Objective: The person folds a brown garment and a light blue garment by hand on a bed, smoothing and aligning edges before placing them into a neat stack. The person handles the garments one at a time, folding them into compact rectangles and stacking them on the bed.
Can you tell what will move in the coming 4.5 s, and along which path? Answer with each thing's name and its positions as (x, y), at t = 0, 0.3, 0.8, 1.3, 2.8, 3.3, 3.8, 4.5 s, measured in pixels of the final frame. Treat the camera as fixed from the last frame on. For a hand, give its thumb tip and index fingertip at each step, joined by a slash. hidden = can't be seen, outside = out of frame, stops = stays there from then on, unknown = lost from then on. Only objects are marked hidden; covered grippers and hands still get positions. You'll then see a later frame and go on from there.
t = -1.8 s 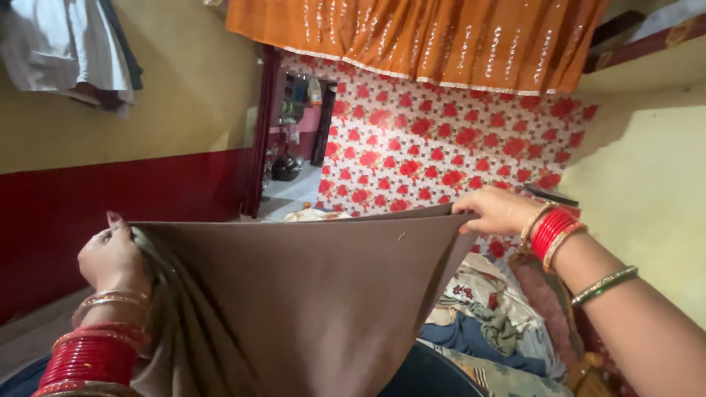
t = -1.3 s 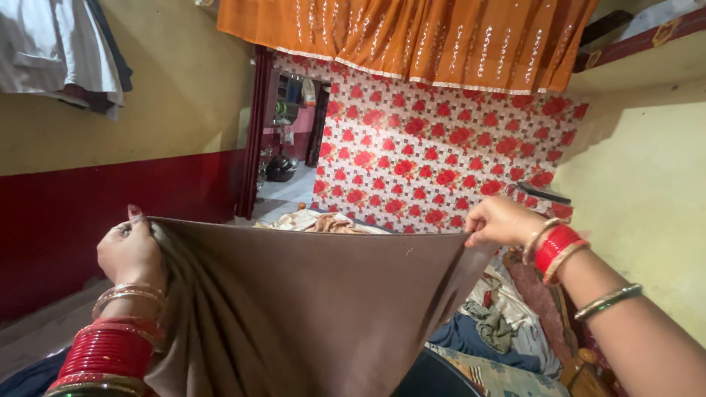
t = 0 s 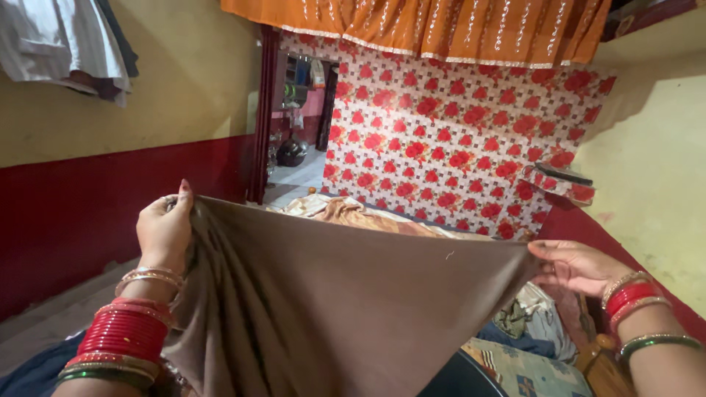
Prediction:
brown cloth garment: (331, 303) (359, 316) (352, 350) (324, 346) (320, 356) (316, 362) (315, 360) (320, 353)
left hand: (187, 185)/(191, 202) (230, 216)/(243, 226) (243, 242)/(263, 253) (287, 232)/(309, 248) (301, 273)/(305, 272) (287, 268)/(308, 275) (324, 296)/(328, 279) (315, 275)/(299, 266)
right hand: (537, 246)/(525, 250) (538, 255)/(532, 254) (429, 260)/(423, 253) (316, 284)/(309, 283) (310, 266)/(312, 260) (314, 277)/(309, 257) (322, 280)/(323, 268) (320, 271)/(320, 273)

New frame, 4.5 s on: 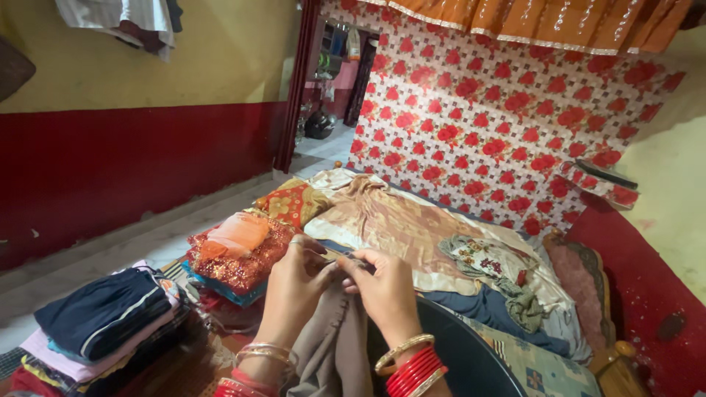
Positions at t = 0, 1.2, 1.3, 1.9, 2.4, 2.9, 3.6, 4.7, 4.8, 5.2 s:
brown cloth garment: (333, 347) (377, 313) (372, 315) (395, 350) (399, 391) outside outside outside outside outside
left hand: (336, 264)/(319, 252) (291, 305)/(293, 302) (282, 311)/(277, 314) (276, 371)/(231, 322) (226, 320)/(178, 266) (91, 318)/outside outside outside outside (64, 358)/(55, 338)
right hand: (342, 260)/(342, 262) (491, 150)/(487, 155) (498, 146)/(496, 149) (656, 124)/(649, 136) outside outside unknown

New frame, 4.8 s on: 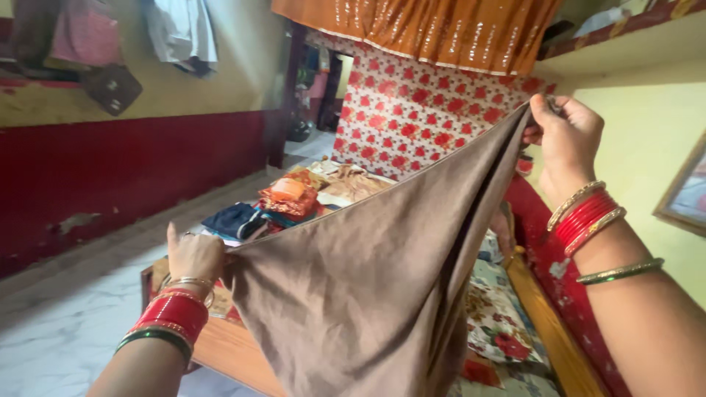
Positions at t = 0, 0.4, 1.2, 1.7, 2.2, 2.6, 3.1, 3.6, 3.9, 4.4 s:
brown cloth garment: (375, 287) (381, 289) (336, 276) (355, 273) (381, 325) (401, 319) (396, 312) (377, 315) (366, 310) (354, 325)
left hand: (222, 253)/(214, 257) (253, 222)/(241, 221) (227, 169)/(222, 167) (247, 169)/(239, 174) (276, 204)/(269, 210) (419, 223)/(427, 233) (426, 228)/(423, 233) (403, 219)/(408, 229) (378, 206)/(391, 221) (342, 223)/(351, 226)
right hand: (534, 98)/(533, 107) (575, 152)/(573, 159) (541, 224)/(535, 229) (542, 196)/(537, 203) (495, 192)/(493, 199) (451, 204)/(452, 211) (433, 208)/(422, 212) (426, 214)/(415, 211) (393, 215)/(390, 211) (398, 226)/(394, 227)

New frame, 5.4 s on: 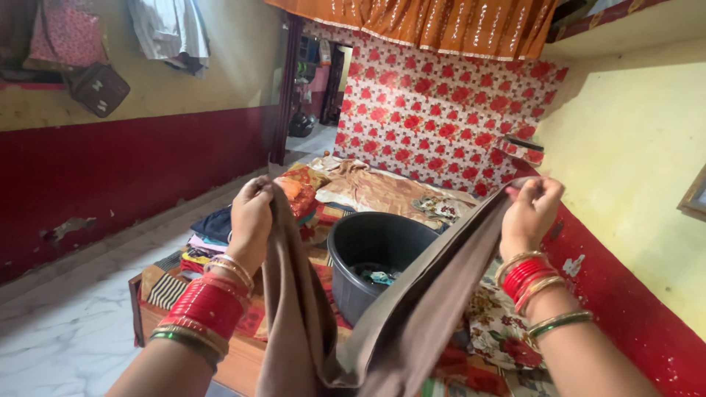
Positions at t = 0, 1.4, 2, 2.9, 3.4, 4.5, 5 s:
brown cloth garment: (364, 347) (348, 354) (349, 332) (333, 341) (340, 330) (427, 295) (439, 292)
left hand: (270, 188)/(276, 183) (240, 219)/(245, 225) (358, 218)/(364, 228) (370, 235)/(363, 254) (359, 254)/(359, 241) (335, 286)/(328, 287) (292, 283)/(294, 276)
right hand: (528, 181)/(529, 181) (461, 232)/(458, 235) (369, 215)/(370, 217) (365, 243)/(364, 240) (389, 211)/(386, 211) (603, 74)/(611, 66) (636, 103)/(647, 99)

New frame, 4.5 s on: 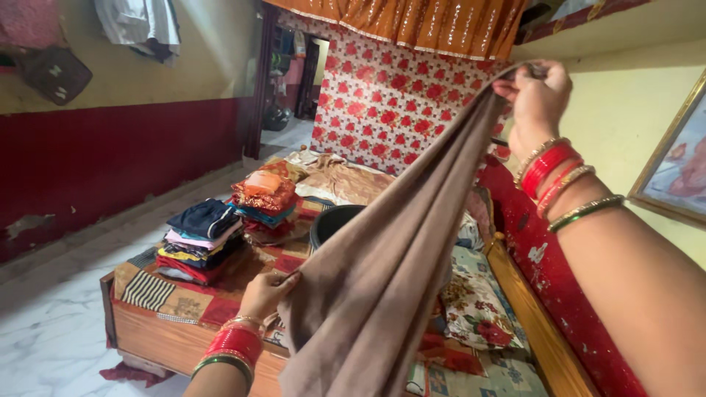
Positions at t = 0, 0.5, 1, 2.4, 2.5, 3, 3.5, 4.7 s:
brown cloth garment: (381, 281) (392, 278) (387, 295) (375, 266) (375, 259) (362, 265) (346, 300) (325, 284)
left hand: (297, 279)/(292, 281) (255, 278)/(257, 272) (248, 224)/(253, 221) (221, 167)/(217, 153) (216, 148)/(207, 145) (193, 153)/(190, 154) (305, 184)/(305, 196) (333, 173)/(328, 177)
right hand: (523, 72)/(529, 64) (555, 98)/(563, 94) (559, 176)/(555, 175) (574, 184)/(582, 183) (584, 176)/(591, 172) (543, 151)/(549, 152) (424, 179)/(425, 178) (380, 184)/(382, 184)

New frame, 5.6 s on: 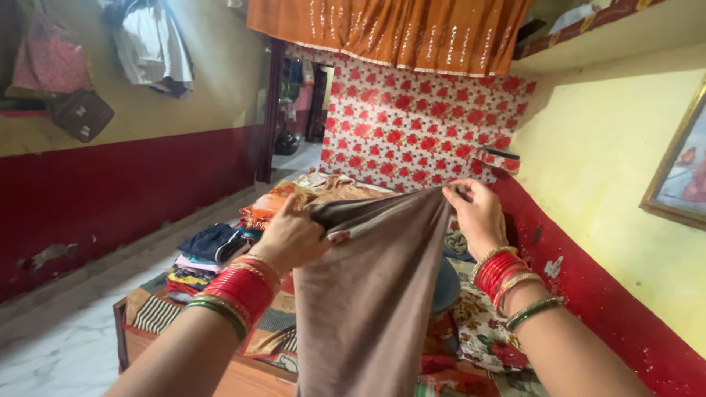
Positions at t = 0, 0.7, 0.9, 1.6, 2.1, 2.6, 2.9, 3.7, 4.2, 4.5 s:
brown cloth garment: (364, 292) (357, 292) (351, 295) (353, 304) (328, 280) (299, 260) (295, 247) (292, 254) (313, 292) (350, 298)
left hand: (337, 240)/(306, 241) (302, 205)/(292, 188) (379, 211)/(367, 185) (381, 221)/(367, 213) (323, 151)/(323, 142) (300, 129)/(299, 117) (313, 130)/(312, 121) (294, 117)/(287, 112) (302, 190)/(288, 188) (325, 215)/(313, 215)
right hand: (447, 191)/(447, 189) (448, 198)/(449, 196) (428, 199)/(426, 197) (410, 193)/(412, 190) (381, 291)/(387, 280) (363, 280)/(353, 273) (340, 279)/(347, 233) (337, 295)/(332, 286) (346, 281)/(336, 266) (404, 212)/(391, 213)

